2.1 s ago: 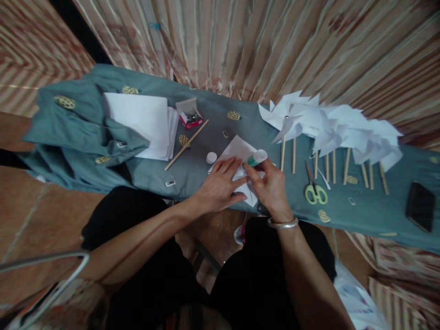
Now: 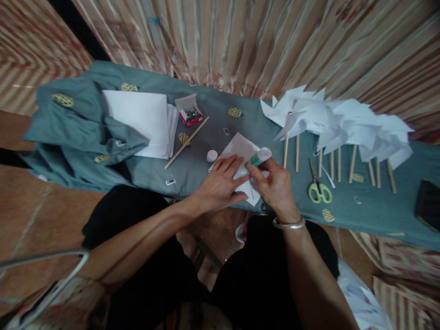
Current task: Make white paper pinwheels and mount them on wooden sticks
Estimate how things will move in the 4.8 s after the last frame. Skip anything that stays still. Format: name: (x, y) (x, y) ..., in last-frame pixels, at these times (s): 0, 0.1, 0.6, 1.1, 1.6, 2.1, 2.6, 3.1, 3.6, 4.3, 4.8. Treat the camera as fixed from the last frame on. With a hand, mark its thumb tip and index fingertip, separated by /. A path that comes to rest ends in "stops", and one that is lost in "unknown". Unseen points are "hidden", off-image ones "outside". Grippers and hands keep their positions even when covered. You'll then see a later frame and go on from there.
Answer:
green and white glue stick: (258, 159) (260, 159) (291, 152) (268, 158) (252, 160) (247, 162) (232, 166) (205, 152) stops
white glue stick cap: (212, 156) (212, 156) (214, 154) (216, 152) (223, 159) (224, 163) (212, 167) (188, 158) stops
left hand: (247, 198)/(251, 178) (246, 198)/(252, 177) (237, 177)/(245, 163) (220, 159)/(218, 147) (228, 169)/(225, 155) (229, 171)/(226, 158) (221, 176)/(220, 164) (198, 162)/(195, 153) (195, 163)/(191, 155) (242, 197)/(243, 192) (242, 189)/(243, 188)
right hand: (248, 165)/(252, 168) (251, 165)/(254, 168) (286, 152)/(286, 155) (268, 155)/(267, 157) (251, 160)/(253, 159) (246, 163)/(246, 160) (230, 167)/(231, 164) (246, 167)/(246, 159) (270, 177)/(269, 170) (262, 198)/(247, 188) (254, 190)/(252, 188)

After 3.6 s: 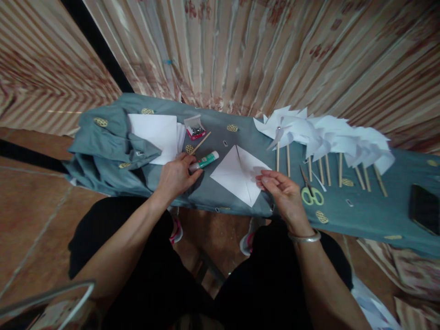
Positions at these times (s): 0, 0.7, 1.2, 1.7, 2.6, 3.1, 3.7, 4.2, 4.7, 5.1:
left hand: (200, 169)/(196, 163) (240, 198)/(241, 194) (240, 191)/(241, 191) (238, 188)/(242, 186) (239, 186)/(241, 184) (238, 186)/(241, 185) (239, 188)/(240, 187) (239, 189)/(240, 188) (233, 185)/(237, 183) (236, 185)/(243, 178)
right hand: (262, 178)/(262, 173) (258, 200)/(244, 191) (250, 192)/(249, 190) (246, 182)/(247, 182) (249, 180)/(243, 176) (250, 182)/(239, 171) (245, 183)/(237, 173) (259, 174)/(249, 165) (266, 172)/(267, 165) (269, 181)/(269, 175)

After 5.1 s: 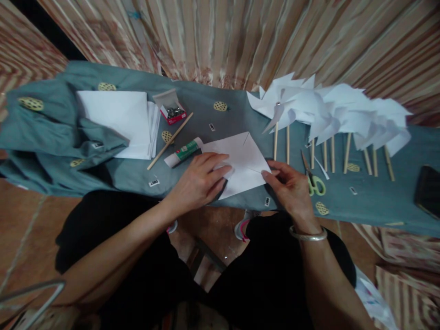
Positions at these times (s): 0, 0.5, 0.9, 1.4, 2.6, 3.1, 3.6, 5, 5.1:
white paper square with diagonal slits: (236, 164) (245, 170) (243, 168) (244, 167) (243, 170) (242, 170) (242, 169) (242, 166) (242, 165)
left hand: (224, 181)/(232, 171) (240, 202)/(244, 194) (231, 195)/(236, 188) (235, 194)/(235, 193) (236, 198)/(243, 190) (237, 197)/(239, 194) stops
right hand: (263, 172)/(264, 165) (270, 185)/(272, 178) (278, 188)/(273, 179) (266, 193)/(253, 182) (250, 181)/(249, 182) (248, 179)/(249, 182) (248, 179)/(248, 182) (248, 188)/(238, 173) (247, 190)/(237, 172)

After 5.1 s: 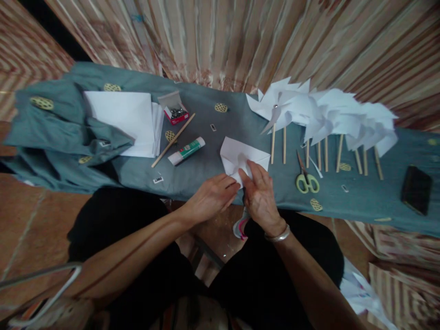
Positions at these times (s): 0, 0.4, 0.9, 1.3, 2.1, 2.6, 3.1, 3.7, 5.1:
left hand: (235, 194)/(237, 192) (233, 192)/(236, 191) (232, 191)/(233, 191) (233, 190)/(234, 189) (218, 171)/(226, 167) (234, 197)/(238, 192) (229, 188)/(227, 190) (222, 188)/(222, 189) (228, 197)/(235, 193)
right hand: (246, 187)/(236, 170) (242, 184)/(234, 170) (238, 183)/(231, 167) (258, 168)/(254, 148) (265, 164)/(267, 159) (269, 176)/(271, 171) (277, 183)/(266, 173) (252, 192)/(250, 188) (243, 172)/(243, 171)

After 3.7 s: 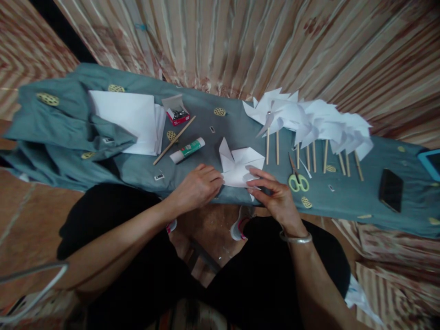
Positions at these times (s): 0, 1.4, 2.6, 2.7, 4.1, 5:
left hand: (221, 185)/(220, 187) (226, 194)/(233, 191) (228, 191)/(237, 190) stops
right hand: (249, 189)/(247, 185) (240, 171)/(240, 170) (236, 171)/(235, 169) (236, 170)/(236, 169) (240, 178)/(236, 173) (241, 180)/(232, 169)

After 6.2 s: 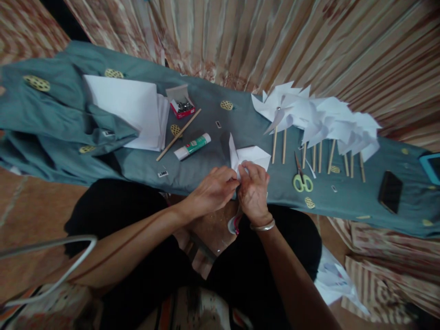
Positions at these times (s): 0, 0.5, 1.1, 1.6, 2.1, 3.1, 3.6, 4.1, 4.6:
white paper square with diagonal slits: (244, 161) (245, 163) (242, 167) (240, 169) (239, 171) (236, 166) stops
left hand: (233, 189)/(236, 190) (236, 185)/(237, 186) (221, 172)/(229, 171) (233, 200)/(237, 190) (231, 190)/(230, 192) (231, 193)/(242, 184) (231, 191)/(236, 188) stops
right hand: (239, 179)/(235, 167) (260, 176)/(254, 156) (261, 157)/(259, 147) (260, 169)/(261, 161) (270, 179)/(260, 174) (243, 174)/(241, 177) stops

